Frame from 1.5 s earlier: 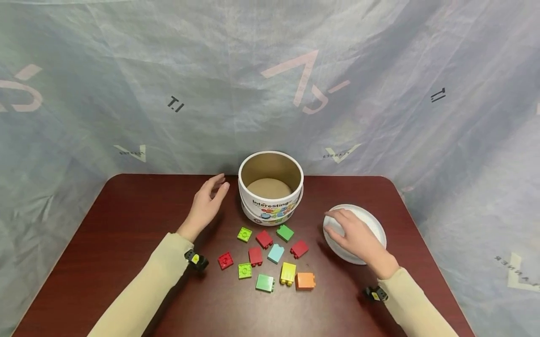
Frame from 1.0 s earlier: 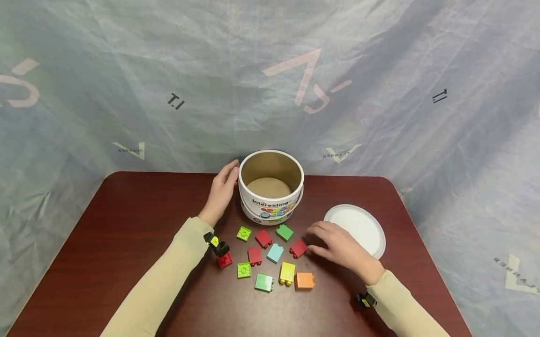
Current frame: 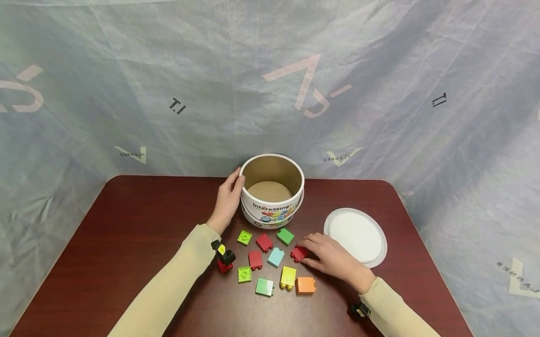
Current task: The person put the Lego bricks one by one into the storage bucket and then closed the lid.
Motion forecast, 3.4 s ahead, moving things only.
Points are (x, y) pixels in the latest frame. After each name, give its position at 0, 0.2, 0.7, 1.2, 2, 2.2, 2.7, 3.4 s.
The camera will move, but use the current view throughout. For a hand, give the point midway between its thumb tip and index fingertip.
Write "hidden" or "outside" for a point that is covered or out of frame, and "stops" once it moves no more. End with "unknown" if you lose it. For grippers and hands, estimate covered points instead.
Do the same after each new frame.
red Lego brick: (299, 254) (298, 254) (298, 254) (299, 253) (313, 218) (312, 212) (308, 196) (300, 176)
right hand: (300, 254) (300, 255) (300, 256) (302, 254) (317, 222) (316, 215) (311, 198) (304, 179)

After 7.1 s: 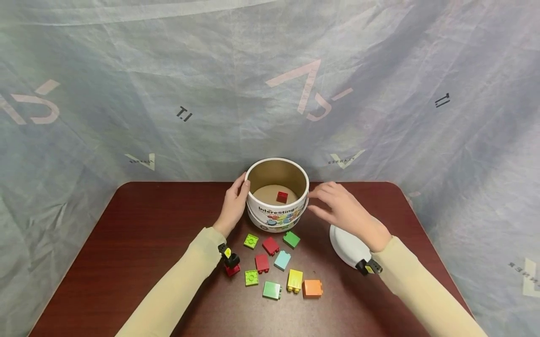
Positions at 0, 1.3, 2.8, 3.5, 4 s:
orange Lego brick: (312, 288) (312, 288) (312, 288) (314, 285) (318, 271)
right hand: (309, 204) (319, 265) (315, 291) (318, 287) (323, 272)

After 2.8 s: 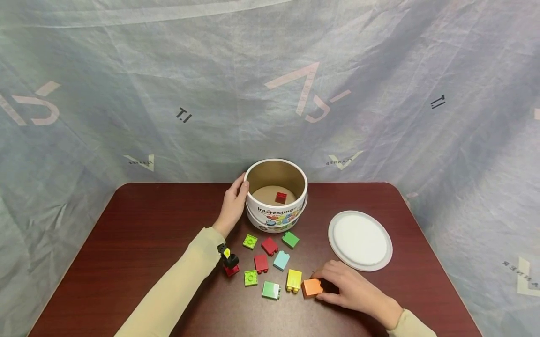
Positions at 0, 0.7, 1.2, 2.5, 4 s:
orange Lego brick: (311, 287) (313, 284) (317, 270) (312, 214) (293, 181)
right hand: (314, 290) (317, 286) (322, 272) (316, 217) (297, 182)

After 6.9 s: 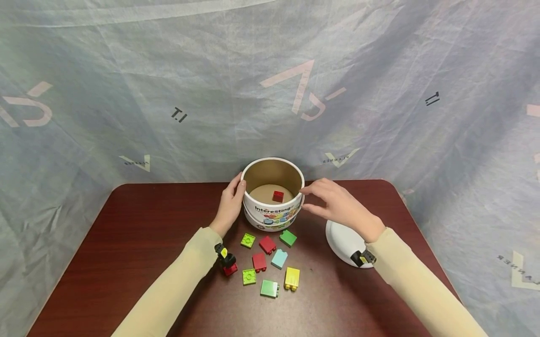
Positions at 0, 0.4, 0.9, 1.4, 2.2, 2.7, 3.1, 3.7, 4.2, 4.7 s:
yellow Lego brick: (292, 279) (292, 279) (292, 279) (292, 279) (292, 279) (292, 277) (292, 277) (292, 275) (295, 265) (300, 242)
right hand: (303, 201) (302, 216) (300, 235) (298, 255) (294, 274) (293, 281) (293, 280) (294, 279) (297, 267) (300, 247)

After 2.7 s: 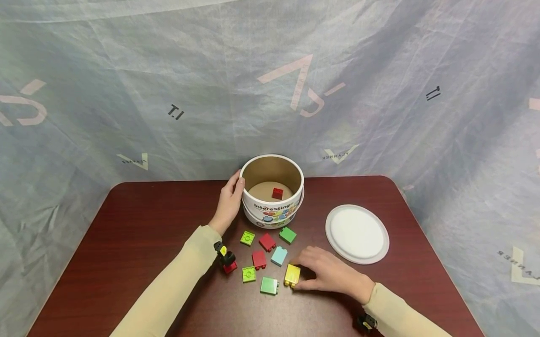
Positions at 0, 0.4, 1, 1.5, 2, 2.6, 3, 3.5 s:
yellow Lego brick: (292, 275) (292, 275) (292, 273) (295, 263) (299, 240) (297, 218) (295, 201) (292, 189)
right hand: (293, 278) (293, 278) (294, 276) (297, 264) (300, 244) (298, 221) (295, 205) (296, 193)

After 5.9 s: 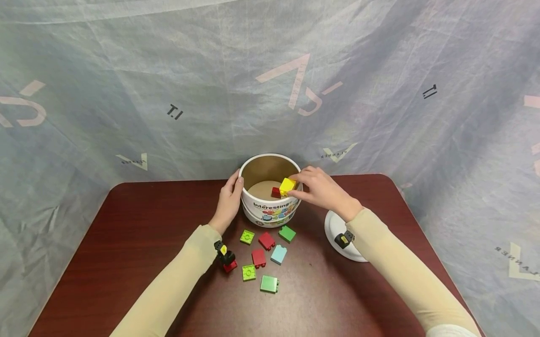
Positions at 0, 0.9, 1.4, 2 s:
yellow Lego brick: (288, 187) (278, 197) stops
right hand: (290, 189) (291, 187) (293, 188) (293, 200)

